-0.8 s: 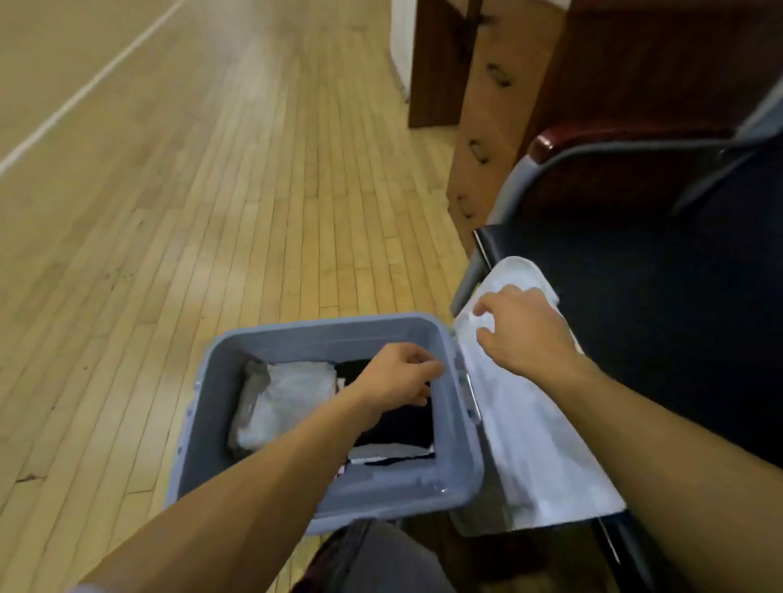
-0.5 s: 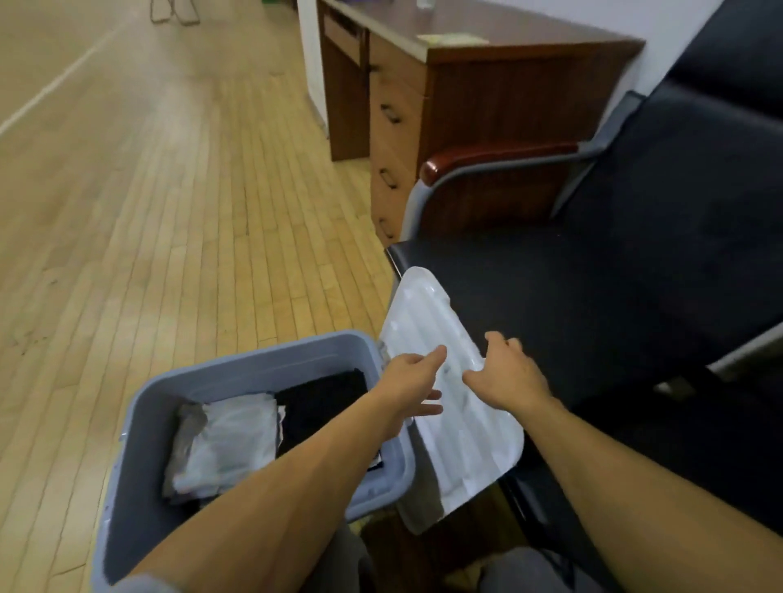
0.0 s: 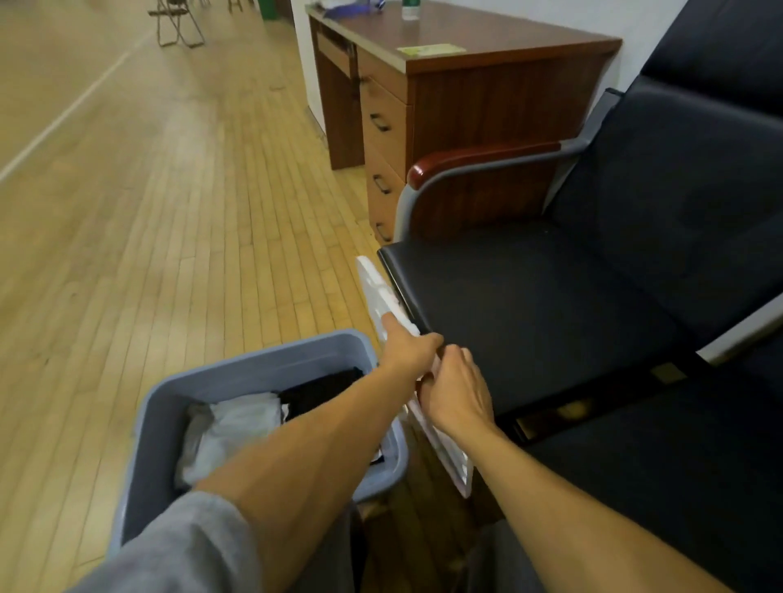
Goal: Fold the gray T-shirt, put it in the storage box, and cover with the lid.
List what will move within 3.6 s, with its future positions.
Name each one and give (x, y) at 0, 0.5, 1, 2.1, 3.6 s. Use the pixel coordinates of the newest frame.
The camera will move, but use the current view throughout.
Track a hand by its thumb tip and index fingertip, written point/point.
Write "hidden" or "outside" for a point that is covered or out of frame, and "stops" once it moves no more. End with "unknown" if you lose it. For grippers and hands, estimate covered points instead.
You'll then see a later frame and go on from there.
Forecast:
white plastic box lid: (414, 381) (284, 373) (279, 420) (282, 427) (260, 442)
left hand: (442, 337)/(409, 319) (188, 363)/(190, 347) (134, 489)/(114, 485) (142, 502)/(109, 499) (362, 428)/(370, 395)
right hand: (425, 369)/(435, 354) (165, 418)/(181, 383) (215, 483)/(211, 449) (243, 504)/(206, 484) (376, 407)/(393, 391)

